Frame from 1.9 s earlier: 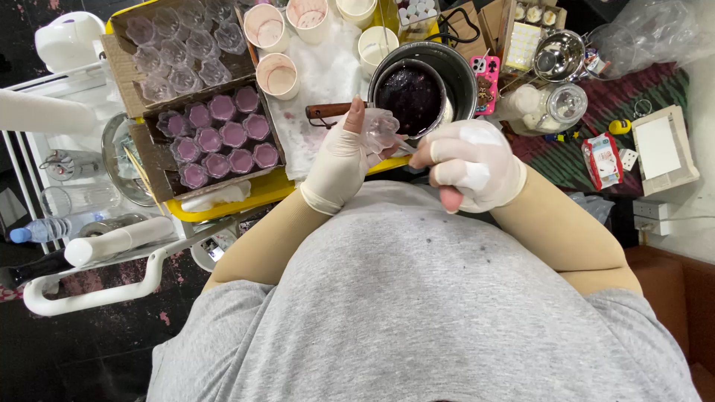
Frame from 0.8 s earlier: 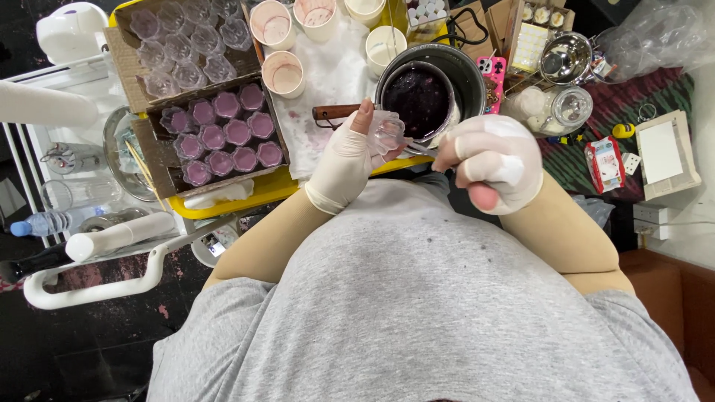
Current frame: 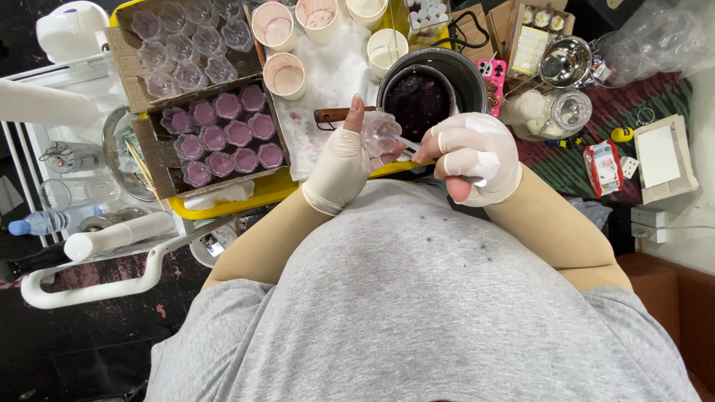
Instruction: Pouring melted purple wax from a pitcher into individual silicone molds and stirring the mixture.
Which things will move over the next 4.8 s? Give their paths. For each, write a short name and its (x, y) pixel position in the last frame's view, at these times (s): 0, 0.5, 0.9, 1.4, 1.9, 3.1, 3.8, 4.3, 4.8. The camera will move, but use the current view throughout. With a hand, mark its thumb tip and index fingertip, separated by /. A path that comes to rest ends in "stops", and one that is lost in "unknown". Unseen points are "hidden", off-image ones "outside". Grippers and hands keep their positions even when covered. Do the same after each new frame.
clear flower-shaped mold: (380, 133) (383, 136) (381, 137) (379, 129) (378, 126) (373, 115) (373, 113) (307, 105) (227, 99)
long metal stirring spoon: (409, 144) (417, 147) (414, 143) (421, 140) (412, 159) (404, 162) (408, 161) (492, 94) (460, 96)
left hand: (352, 100)/(392, 120) (360, 106)/(391, 122) (361, 105)/(382, 120) (350, 101)/(383, 106) (353, 100)/(378, 99) (350, 104)/(364, 87) (344, 104)/(355, 85) (261, 113)/(299, 78) (260, 112)/(235, 90)
right hand: (447, 204)/(445, 175) (469, 202)/(462, 175) (451, 188)/(455, 169) (466, 190)/(462, 168) (437, 221)/(446, 194) (418, 240)/(435, 207) (449, 238)/(448, 199) (596, 89)/(533, 109) (478, 120)/(467, 113)

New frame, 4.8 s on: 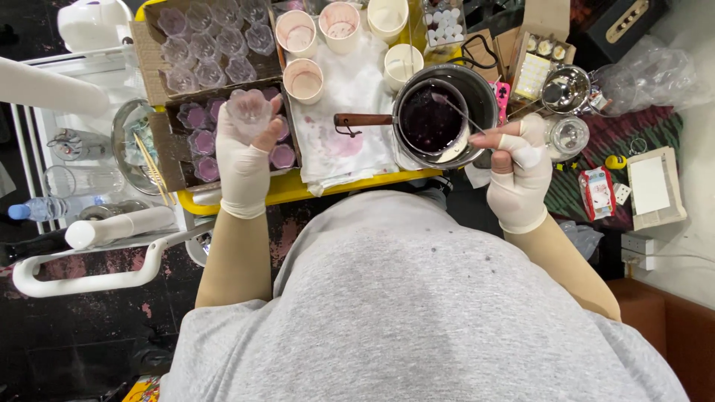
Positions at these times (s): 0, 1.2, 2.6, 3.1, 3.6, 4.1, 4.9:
clear flower-shaped mold: (248, 111) (248, 61) (266, 64) stops
long metal stirring spoon: (475, 126) (442, 147) (457, 145) (465, 140) (471, 141) (470, 132) (471, 126)
left hand: (278, 124)/(255, 101) (264, 73)/(235, 58) (433, 141)/(423, 140) (436, 139)/(430, 138) (433, 140)/(426, 138) (426, 139)/(428, 119) (368, 68)/(383, 40)
right hand: (491, 151)/(479, 142) (441, 170)/(446, 165) (457, 156)/(467, 157) (464, 148)/(482, 150) (473, 148)/(488, 150) (473, 138)/(493, 142) (508, 116)/(499, 122)

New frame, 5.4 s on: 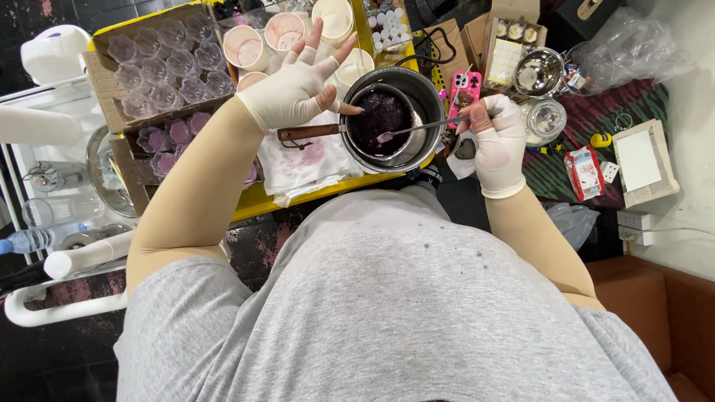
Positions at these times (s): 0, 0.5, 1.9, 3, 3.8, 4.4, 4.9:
long metal stirring spoon: (438, 123) (437, 124) (441, 122) (439, 121) (460, 114) (459, 117) (448, 112)
left hand: (336, 96)/(354, 112) (335, 105)/(351, 114) (360, 113)/(348, 18) (305, 143)/(326, 7) (302, 175)/(298, 163) (305, 177)/(289, 158) (298, 175)/(297, 175)
right hand: (475, 107)/(469, 113) (468, 109)/(464, 118) (470, 107)/(466, 114) (469, 114)/(468, 116) (482, 109)/(480, 110) (483, 113)/(479, 116) (462, 123)/(466, 119)

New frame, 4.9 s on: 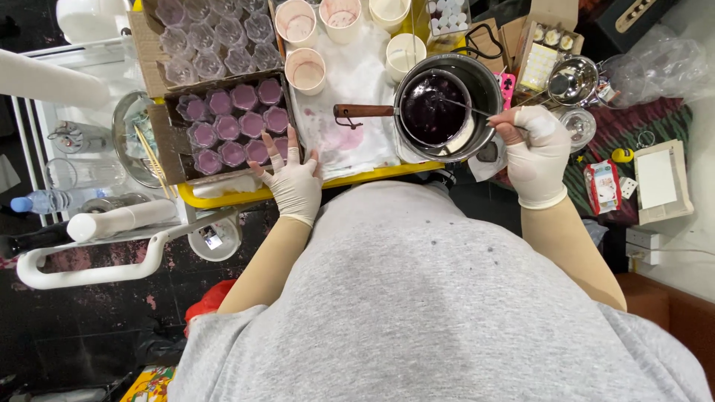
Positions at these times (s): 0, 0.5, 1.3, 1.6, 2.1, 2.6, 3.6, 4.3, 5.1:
long metal stirring spoon: (480, 113) (483, 126) (489, 118) (489, 122) (490, 124) (490, 125) (495, 112) (457, 111) (470, 106)
flower-shaped mold with purple wax: (270, 90) (270, 90) (270, 90) (270, 90) (271, 95) (270, 100) (329, 143) (347, 162) (342, 141)
left hand: (315, 162)/(313, 162) (331, 159)/(310, 155) (274, 118)/(250, 98) (282, 108)/(252, 92) (285, 109)/(255, 96) (288, 115)/(261, 91) (342, 157)/(322, 121) (362, 169)/(337, 145) (358, 146)/(332, 133)
right hand: (494, 125)/(499, 121) (493, 139)/(502, 140) (517, 134)/(514, 133) (515, 137)/(512, 136) (513, 137)/(511, 136) (522, 141)/(516, 138) (514, 120)/(518, 122) (468, 122)/(476, 119) (483, 109)/(492, 109)

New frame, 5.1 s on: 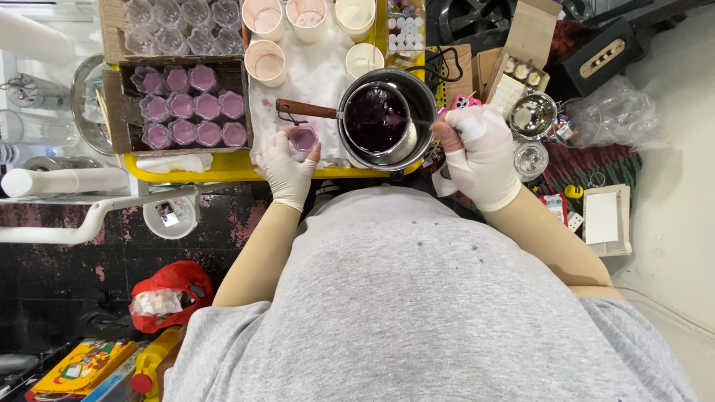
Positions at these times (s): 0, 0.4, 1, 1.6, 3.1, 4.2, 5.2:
long metal stirring spoon: (422, 122) (417, 133) (393, 131) (378, 135) (348, 92) (362, 54) (397, 117)
left hand: (321, 147)/(297, 131) (320, 146)/(295, 127) (320, 144)/(260, 113) (304, 116)/(277, 79) (290, 104)/(289, 91) (293, 106)/(291, 91) (291, 105)/(284, 82)
right hand: (433, 126)/(442, 128) (431, 134)/(438, 134) (407, 142)/(407, 142) (392, 152)/(391, 150) (331, 68)/(337, 63) outside/(356, 8) (407, 113)/(409, 113)

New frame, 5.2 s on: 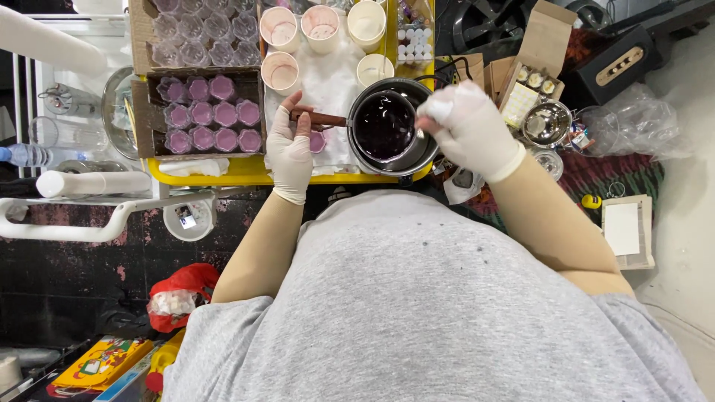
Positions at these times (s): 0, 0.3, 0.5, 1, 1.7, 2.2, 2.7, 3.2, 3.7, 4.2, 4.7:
long metal stirring spoon: (411, 126) (390, 127) (408, 128) (383, 134) (382, 165) (391, 159) (384, 157) (375, 159) (398, 136) (405, 157) (419, 143)
right hand: (421, 123)/(423, 123) (405, 136)/(402, 137) (418, 133)/(422, 131) (391, 157)/(394, 151) (408, 200)/(405, 197) (419, 188)/(410, 185) (407, 185)/(404, 182) (399, 187)/(394, 186) (419, 141)/(418, 140) (422, 169)/(420, 167) (434, 152)/(435, 153)

